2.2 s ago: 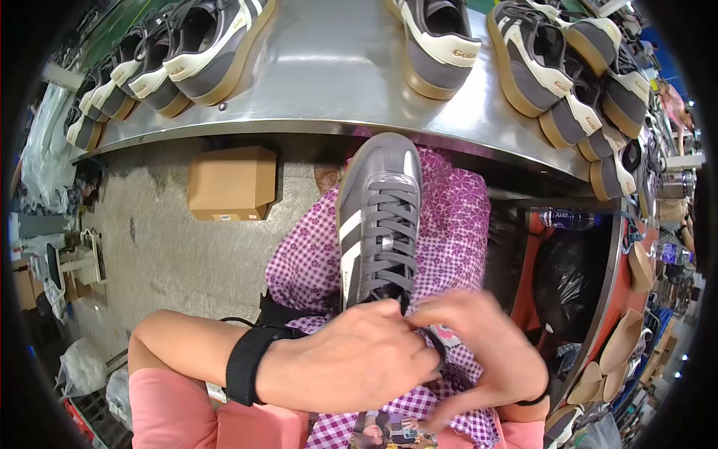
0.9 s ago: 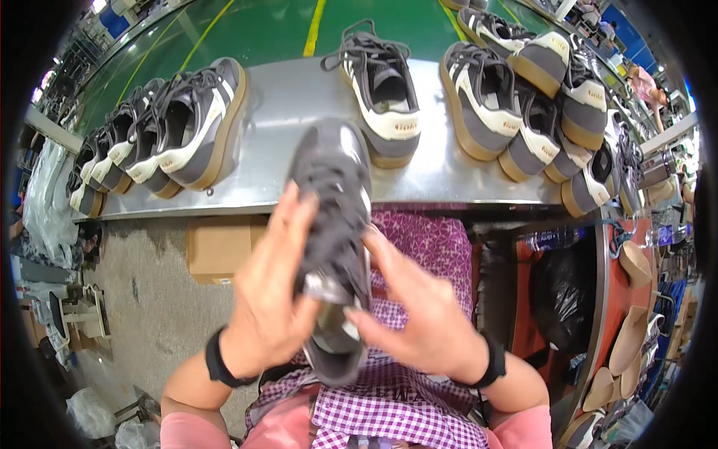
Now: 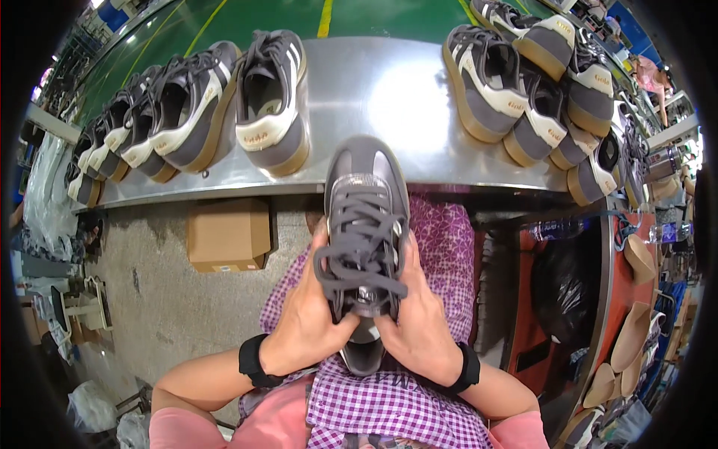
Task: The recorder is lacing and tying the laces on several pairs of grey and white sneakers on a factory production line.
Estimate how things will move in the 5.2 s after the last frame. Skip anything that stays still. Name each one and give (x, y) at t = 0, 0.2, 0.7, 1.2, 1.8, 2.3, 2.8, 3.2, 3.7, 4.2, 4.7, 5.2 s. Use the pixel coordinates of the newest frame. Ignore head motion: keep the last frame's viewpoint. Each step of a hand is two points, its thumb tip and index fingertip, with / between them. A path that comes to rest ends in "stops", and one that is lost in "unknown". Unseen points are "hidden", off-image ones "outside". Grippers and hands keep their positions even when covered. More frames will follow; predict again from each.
grey and white sneaker: (365, 253) (366, 285) stops
left hand: (355, 305)/(342, 234) (346, 337)/(336, 269) (352, 359)/(365, 312) (356, 277)/(349, 261) (337, 281)/(338, 266) (336, 298)/(342, 279) (350, 306)/(330, 296) (335, 311)/(320, 294) (310, 363)/(293, 359) (336, 367)/(309, 331) (340, 353)/(306, 305) (331, 382)/(313, 372)
right hand: (379, 308)/(412, 236) (381, 341)/(407, 277) (380, 327)/(385, 279) (375, 258)/(392, 249) (383, 283)/(400, 267) (382, 287)/(393, 292) (376, 308)/(392, 296) (390, 298)/(401, 297) (438, 323)/(434, 321) (402, 398)/(418, 379) (424, 386)/(416, 385) (417, 333)/(406, 303)

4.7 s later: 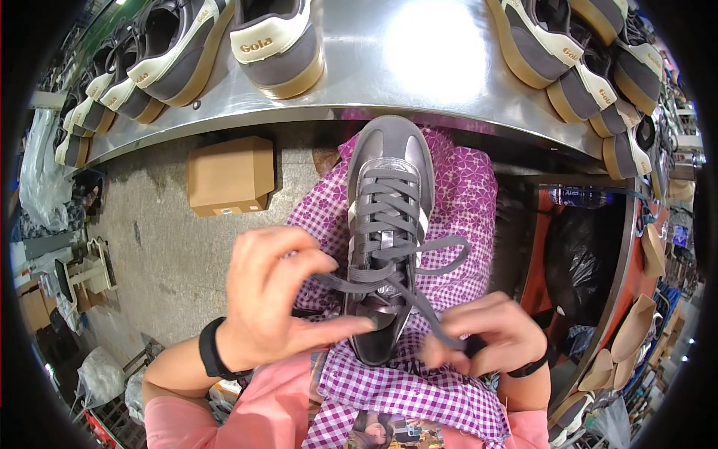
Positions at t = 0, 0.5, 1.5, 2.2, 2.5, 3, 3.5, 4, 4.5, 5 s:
grey and white sneaker: (276, 36) (276, 36) (276, 36) (276, 36) (276, 36) (276, 36) (276, 36) (276, 36) (277, 3) outside
grey and white sneaker: (385, 239) (384, 236) (387, 241) (381, 242) (380, 247) (372, 223) (372, 250) (379, 232) (431, 63) outside
left hand: (352, 315)/(315, 258) (344, 356)/(321, 343) (387, 309)/(391, 291) (351, 303)/(339, 283) (343, 294)/(333, 264) (418, 422)/(430, 392) (395, 270)/(387, 256) (418, 330)/(400, 318) (302, 89)/(309, 0) (383, 23)/outside
right hand: (449, 361)/(437, 357) (442, 294)/(433, 259) (450, 309)/(441, 309) (418, 345)/(430, 306) (436, 362)/(430, 347) (465, 420)/(533, 285) (445, 290)/(444, 283) (404, 295)/(428, 237) (446, 104)/(475, 53) (435, 62)/(447, 34)

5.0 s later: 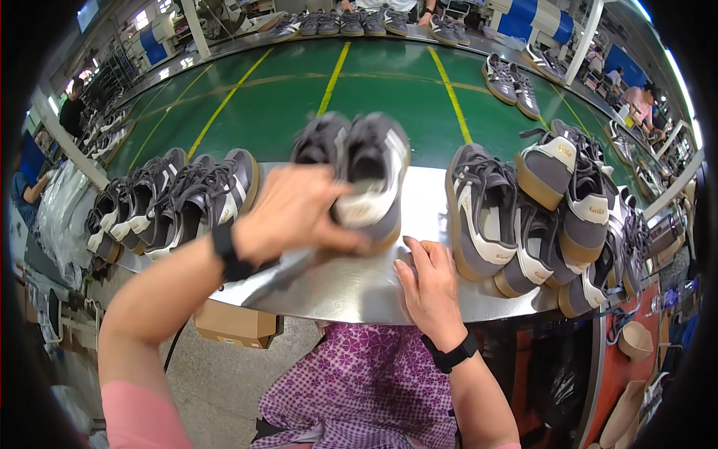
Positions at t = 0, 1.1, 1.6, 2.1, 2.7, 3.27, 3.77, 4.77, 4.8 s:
grey and white sneaker: (317, 157) (350, 143) (350, 143) hidden hidden hidden hidden hidden hidden
grey and white sneaker: (372, 180) (398, 168) (398, 168) hidden hidden hidden hidden hidden hidden
grey and white sneaker: (228, 196) (303, 345) (354, 396) (353, 401) stops
left hand: (354, 245)/(339, 202) (340, 428)/(321, 421) outside outside/(343, 444) (338, 406)/(339, 398) (331, 408)/(320, 404) (341, 446)/(352, 442) (336, 438)/(333, 422) (334, 439)/(331, 423)
right hand: (397, 268)/(408, 242) (348, 387)/(378, 330) (366, 437)/(388, 388) (367, 443)/(371, 422) (378, 401)/(382, 395) (368, 412)/(382, 411) (377, 405)/(383, 401) (395, 410)/(391, 407) (397, 412)/(392, 408)

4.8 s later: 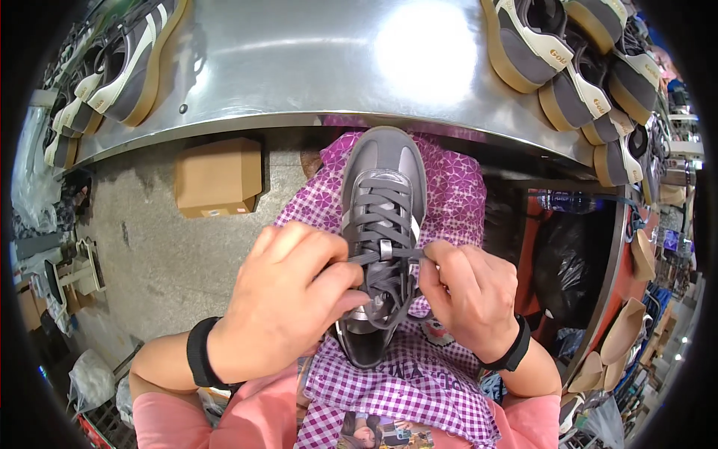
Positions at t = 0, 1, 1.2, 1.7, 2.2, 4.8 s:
left hand: (351, 308)/(348, 281) (338, 334)/(326, 319) (314, 311)/(320, 290) (330, 280)/(335, 265) (350, 321)/(337, 308) (341, 299)/(332, 274)
right hand: (434, 261)/(433, 253) (461, 309)/(463, 287) (422, 304)/(438, 265) (406, 345)/(417, 335) (490, 356)/(468, 356) (562, 400)/(568, 391)

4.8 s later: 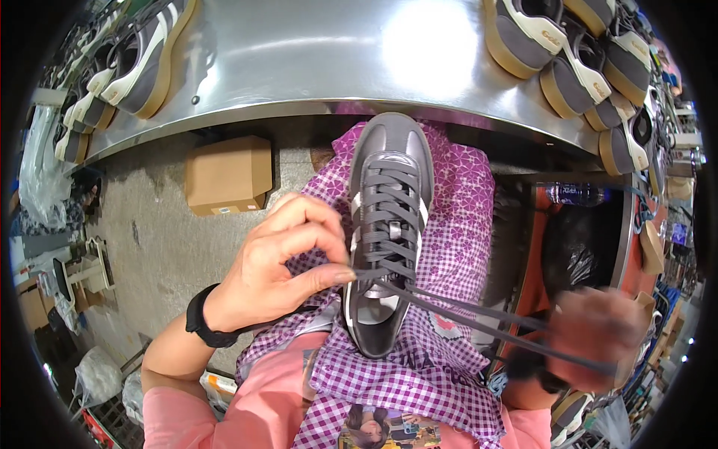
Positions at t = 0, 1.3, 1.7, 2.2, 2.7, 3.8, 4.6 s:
grey and white sneaker: (385, 233) (385, 226) (442, 151) (442, 28) stops
grey and white sneaker: (149, 58) (149, 58) (141, 64) (294, 63) (362, 183) (357, 233) (356, 233)
left hand: (343, 284)/(335, 259) (367, 320)/(346, 315) (135, 90)/(124, 86) (270, 76)/(243, 51) (333, 231)/(308, 139) (332, 221)/(322, 212) (336, 255)/(317, 250)
right hand: (571, 385)/(578, 376) (399, 294)/(424, 228) (475, 210)/(502, 136) (506, 24)/outside (381, 244)/(395, 166) (408, 227)/(411, 227) (387, 241)/(405, 241)

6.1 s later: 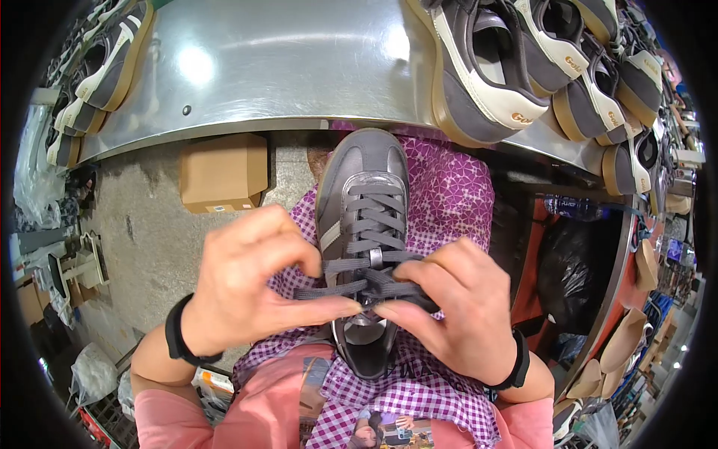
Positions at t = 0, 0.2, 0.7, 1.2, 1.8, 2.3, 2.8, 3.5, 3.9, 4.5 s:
grey and white sneaker: (365, 253) (363, 257) (364, 260) (364, 256) (359, 268) (360, 259) (358, 263) (372, 259) (376, 258) (364, 265)
left hand: (338, 299)/(310, 270) (340, 315)/(326, 289) (308, 347)/(305, 328) (346, 344)/(331, 325) (263, 434)/(261, 418) (377, 334)/(372, 313) (337, 325)/(326, 292) (399, 350)/(414, 292) (412, 378)/(407, 364) (369, 321)/(367, 300)
right hand: (393, 300)/(409, 277) (397, 364)/(395, 333) (443, 326)/(428, 313) (394, 325)/(397, 297) (432, 362)/(417, 366) (426, 332)/(420, 320) (397, 383)/(411, 365) (631, 414)/(619, 399) (408, 381)/(422, 332) (402, 317)/(409, 307)

